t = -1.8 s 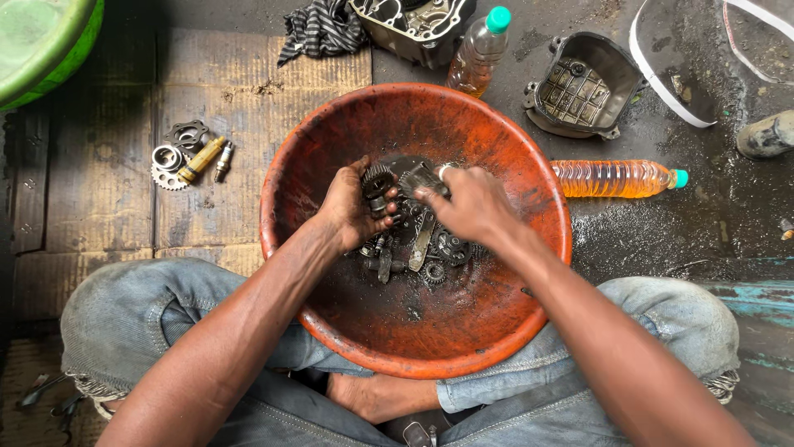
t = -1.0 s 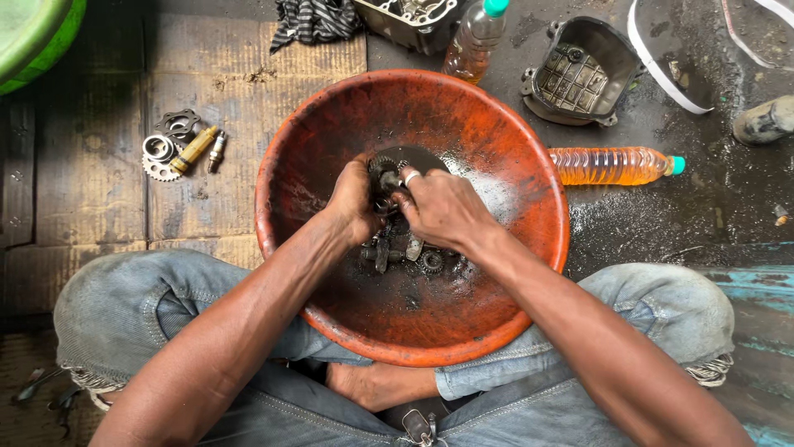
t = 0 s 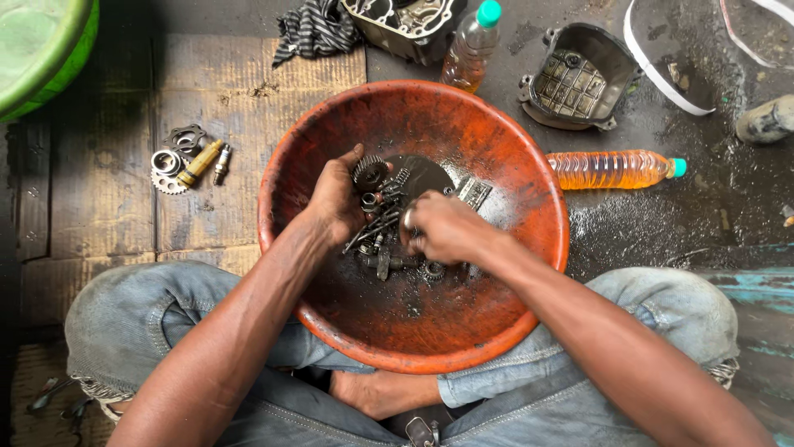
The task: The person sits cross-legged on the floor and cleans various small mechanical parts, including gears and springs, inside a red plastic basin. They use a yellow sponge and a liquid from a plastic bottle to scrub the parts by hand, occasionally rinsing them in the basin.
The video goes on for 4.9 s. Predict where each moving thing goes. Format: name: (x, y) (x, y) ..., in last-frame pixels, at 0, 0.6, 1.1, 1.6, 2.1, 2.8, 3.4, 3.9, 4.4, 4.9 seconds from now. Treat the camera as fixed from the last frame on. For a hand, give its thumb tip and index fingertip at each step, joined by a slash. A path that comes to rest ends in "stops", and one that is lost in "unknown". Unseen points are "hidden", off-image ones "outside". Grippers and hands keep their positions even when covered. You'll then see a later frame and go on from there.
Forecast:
small steel gear with hub: (368, 173) (373, 174) (383, 174) (374, 168) (384, 174) (387, 169) (384, 169) (373, 161) (385, 170) (385, 166)
flat metal scraper blade: (411, 218) (403, 185) (405, 187) (412, 178) (407, 180) (414, 174) stops
left hand: (360, 146)/(384, 167) (363, 151)/(382, 169) (376, 155)/(399, 170) (366, 146)/(385, 160) (375, 151)/(401, 164) (377, 147)/(407, 162) (371, 145)/(398, 160) (361, 141)/(383, 154) (373, 147)/(397, 159) (375, 146)/(399, 160)
right hand: (409, 250)/(412, 239) (408, 190)/(405, 177) (409, 193)/(409, 177) (426, 187)/(417, 170) (411, 190)/(405, 179) (407, 183)/(410, 171) (412, 185)/(407, 168) (414, 178)/(413, 167) (411, 183)/(409, 170) (408, 177)/(407, 168)

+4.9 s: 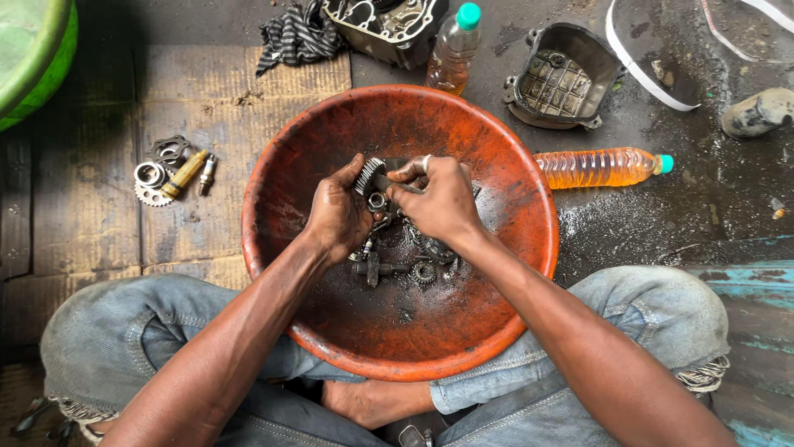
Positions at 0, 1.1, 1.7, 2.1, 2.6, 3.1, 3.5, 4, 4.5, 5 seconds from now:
small steel gear with hub: (368, 176) (364, 173) (356, 182) (372, 162) stops
flat metal scraper blade: (396, 186) (416, 169) (414, 186) (403, 186) (394, 180) stops
left hand: (357, 157)/(382, 170) (349, 160)/(367, 152) (342, 156)/(357, 165) (353, 169)/(362, 150) (361, 163)/(366, 157) (358, 159)/(360, 156) (361, 159)/(361, 162) (367, 164)/(364, 160) (364, 169)/(374, 152) (365, 171)/(370, 149)
right hand: (392, 187)/(390, 178) (426, 177)/(426, 161) (417, 189)/(417, 174) (406, 189)/(408, 173) (406, 190)/(404, 176) (401, 186)/(396, 173) (399, 187)/(398, 173) (405, 190)/(403, 176) (402, 194)/(402, 193) (411, 192)/(405, 186)

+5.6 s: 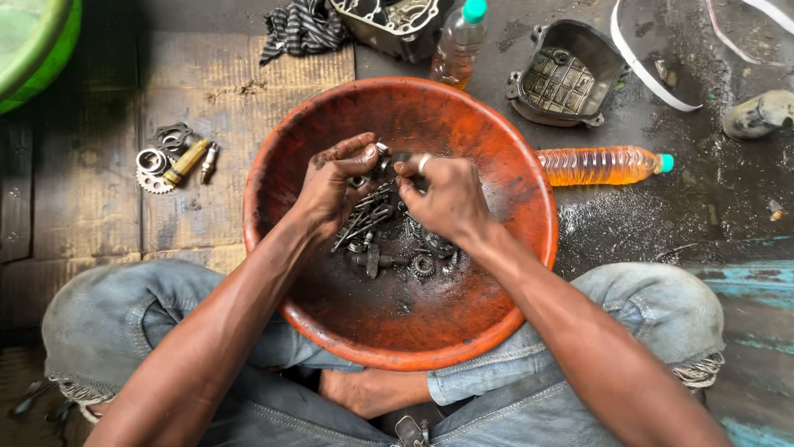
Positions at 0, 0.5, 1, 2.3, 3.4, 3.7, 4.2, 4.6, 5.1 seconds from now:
small steel gear with hub: (378, 158) (363, 170) (370, 175) (369, 180) (366, 178) (365, 179) (359, 178) (368, 184) (367, 178)
flat metal scraper blade: (402, 171) (415, 281) stops
partly filled plastic bottle with teal cap: (459, 45) (459, 45) (459, 45) (496, 118) (501, 119) (513, 109) (511, 103) (512, 108) (519, 99)
left hand: (370, 156)/(371, 137) (346, 143)/(373, 138) (355, 159)/(377, 141) (360, 165)/(378, 154) (354, 164)/(375, 151) (349, 160)/(375, 153) (349, 159)/(378, 162) (357, 159)/(378, 163) (351, 146)/(381, 164)
right hand: (403, 178)/(400, 168) (422, 219)/(411, 215) (508, 46)/(481, 59) (442, 159)/(457, 123) (443, 162)/(462, 124) (449, 150)/(471, 116) (456, 140)/(473, 108) (456, 137)/(478, 102) (462, 137)/(482, 97)

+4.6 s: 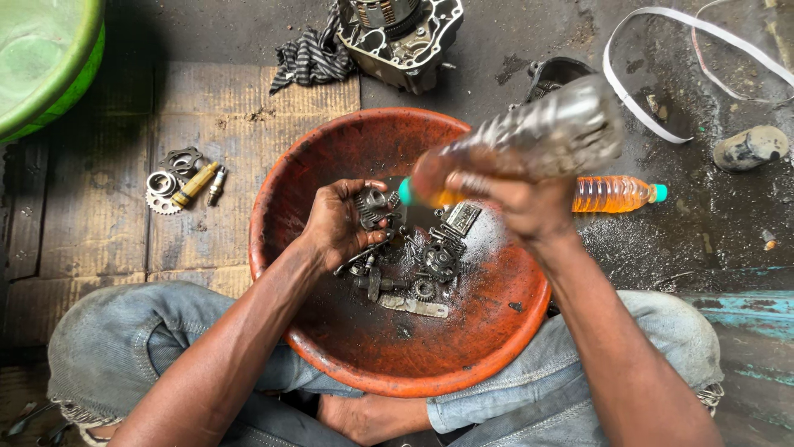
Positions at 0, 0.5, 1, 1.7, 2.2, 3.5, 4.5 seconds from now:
small steel gear with hub: (372, 207) (371, 202) (356, 194) (351, 197) (352, 200) (418, 224) (421, 240)
partly filled plastic bottle with teal cap: (514, 143) (520, 135) (524, 134) (526, 132) (531, 128) (566, 141) (562, 163)
left hand: (362, 183)/(383, 188) (357, 171)/(386, 189) (347, 175)/(368, 185) (348, 181)/(369, 189) (350, 178)/(370, 190) (435, 198)/(437, 211) (425, 208)/(436, 216)
right hand: (460, 169)/(481, 137) (465, 169)/(485, 132) (461, 170)/(474, 139) (462, 170)/(474, 145) (469, 163)/(483, 136) (524, 176)/(549, 139) (519, 193)/(546, 148)

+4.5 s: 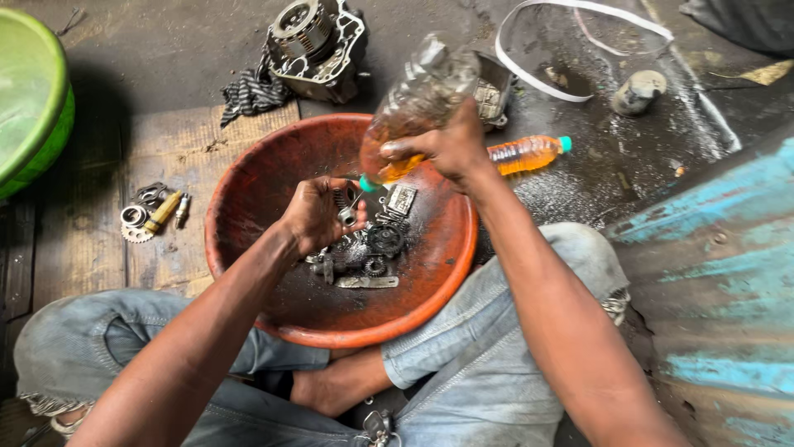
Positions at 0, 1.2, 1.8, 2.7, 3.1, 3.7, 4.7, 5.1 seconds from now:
small steel gear with hub: (345, 209) (332, 189) (330, 192) (332, 188) (336, 189) (323, 171) (305, 163) (255, 165)
partly filled plastic bottle with teal cap: (418, 109) (420, 95) (416, 91) (413, 95) (408, 95) (412, 102) (363, 83) (363, 83)
left hand: (343, 180)/(354, 186) (322, 168)/(336, 179) (325, 176)/(333, 181) (317, 163)/(335, 181) (327, 175)/(337, 185) (340, 178)/(341, 166) (313, 177)/(309, 154) (259, 184)/(265, 169)
right hand: (391, 139)/(403, 100) (388, 132)/(401, 90) (388, 128)/(396, 90) (382, 126)/(400, 85) (374, 134)/(391, 98) (422, 84)/(415, 98) (362, 164)/(373, 156) (351, 189)/(361, 178)

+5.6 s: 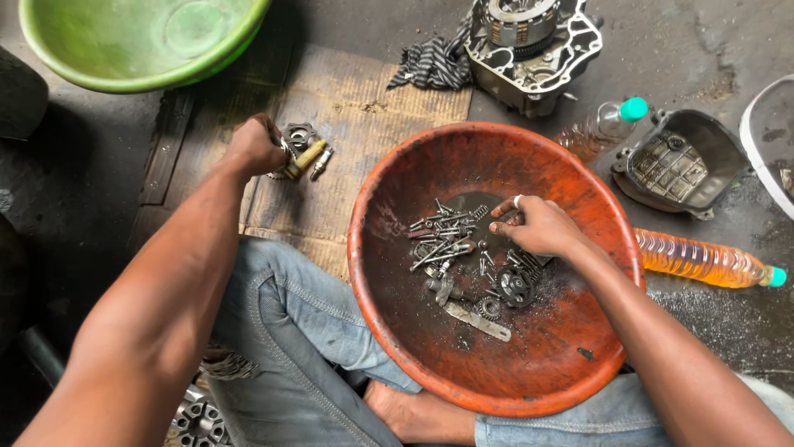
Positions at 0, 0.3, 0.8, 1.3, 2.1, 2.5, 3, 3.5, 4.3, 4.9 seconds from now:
small steel gear with hub: (280, 159) (281, 196) (288, 184) (295, 173) (288, 177) stops
small cleaning brush: hidden hidden hidden hidden hidden hidden (514, 250) (477, 205) (496, 216) (463, 232)
round black gear assembly: (512, 288) (512, 288) (512, 288) (512, 288) (481, 252) (465, 234) (449, 227) (447, 223) (449, 220) (446, 227)
left hand: (282, 155)/(273, 139) (297, 170)/(277, 132) (267, 219)/(255, 202) (289, 182)/(274, 168) (457, 248)/(464, 237) (466, 202)/(475, 231) (450, 201)/(463, 214) (447, 193)/(465, 205) (456, 187)/(471, 207) (457, 202)/(465, 214)
right hand: (491, 230)/(499, 215) (485, 232)/(491, 218) (491, 239)/(496, 221) (500, 240)/(504, 223) (489, 307)/(500, 273) (484, 227)/(493, 203) (525, 260)/(528, 254) (481, 224)/(488, 220) (491, 231)/(508, 219) (464, 227)/(469, 220)

